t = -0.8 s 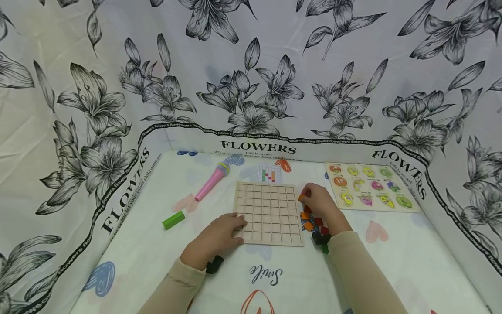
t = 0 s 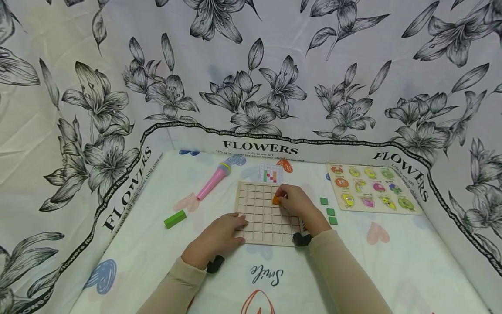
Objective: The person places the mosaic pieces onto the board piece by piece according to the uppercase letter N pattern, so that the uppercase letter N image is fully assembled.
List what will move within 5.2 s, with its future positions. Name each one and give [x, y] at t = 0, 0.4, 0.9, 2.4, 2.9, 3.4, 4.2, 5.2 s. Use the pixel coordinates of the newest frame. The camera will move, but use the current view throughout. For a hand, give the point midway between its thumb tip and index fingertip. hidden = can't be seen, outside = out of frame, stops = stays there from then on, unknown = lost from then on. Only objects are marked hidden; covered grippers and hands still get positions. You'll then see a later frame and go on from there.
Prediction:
orange square tile: hidden hidden hidden [309, 214] [281, 207] [276, 209] stops
right hand: [272, 199] [271, 202] [271, 202] [302, 215] [276, 205] [271, 207] [270, 211] [302, 227]

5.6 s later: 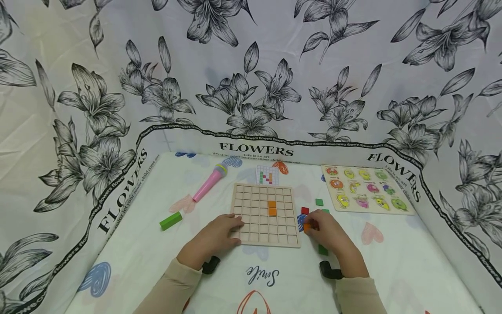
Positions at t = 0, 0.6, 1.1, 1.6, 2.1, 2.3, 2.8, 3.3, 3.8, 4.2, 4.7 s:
orange square tile: [307, 228] [282, 215] [273, 216] stops
red square tile: [304, 210] [304, 210] [304, 210] [304, 210] [304, 210] [304, 210] [304, 210] [304, 211] [273, 225] stops
right hand: [300, 230] [279, 215] [268, 215] [267, 219] [268, 220] [272, 216] [303, 208] [300, 210] [270, 225] stops

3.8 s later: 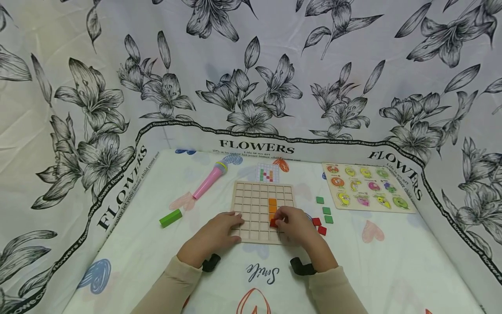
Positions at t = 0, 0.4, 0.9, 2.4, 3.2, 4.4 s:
red square tile: [316, 222] [316, 222] [316, 222] [316, 221] [318, 219] [264, 215]
right hand: [270, 223] [268, 226] [269, 226] [311, 220] [311, 223] [258, 215]

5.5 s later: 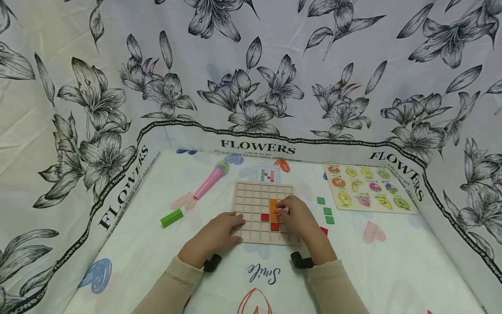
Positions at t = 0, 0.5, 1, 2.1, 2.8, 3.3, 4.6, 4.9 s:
red square tile: [324, 230] [324, 230] [324, 230] [274, 207] [256, 208] stops
right hand: [272, 212] [314, 223] [316, 232] [270, 207] [250, 206] [249, 209] [316, 201] [314, 201]

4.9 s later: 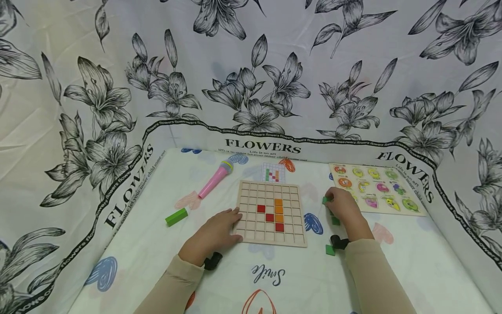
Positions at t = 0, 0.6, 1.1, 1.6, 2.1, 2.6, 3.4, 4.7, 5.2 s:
green square tile: [325, 200] [267, 192] [252, 198] stops
green square tile: [333, 212] [333, 212] [333, 212] [333, 212] [333, 212] [333, 212] [334, 210] [251, 209] [251, 208]
right hand: [320, 201] [264, 190] [247, 196] [246, 201] [274, 191] [326, 212] [326, 211] [245, 207] [246, 207]

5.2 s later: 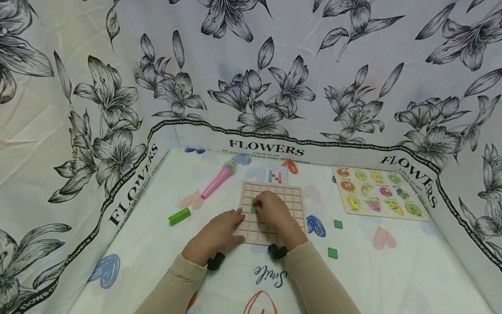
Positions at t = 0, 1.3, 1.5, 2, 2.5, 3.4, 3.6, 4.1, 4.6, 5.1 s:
green square tile: [338, 224] [339, 223] [318, 215] [258, 214] [253, 217] stops
green square tile: [333, 253] [333, 253] [333, 253] [333, 253] [333, 253] [333, 253] [333, 253] [333, 252] [341, 242] [277, 233]
right hand: [249, 207] [332, 224] [311, 216] [253, 213] [247, 215] [275, 207] [307, 215] [325, 252] [331, 243] [273, 233]

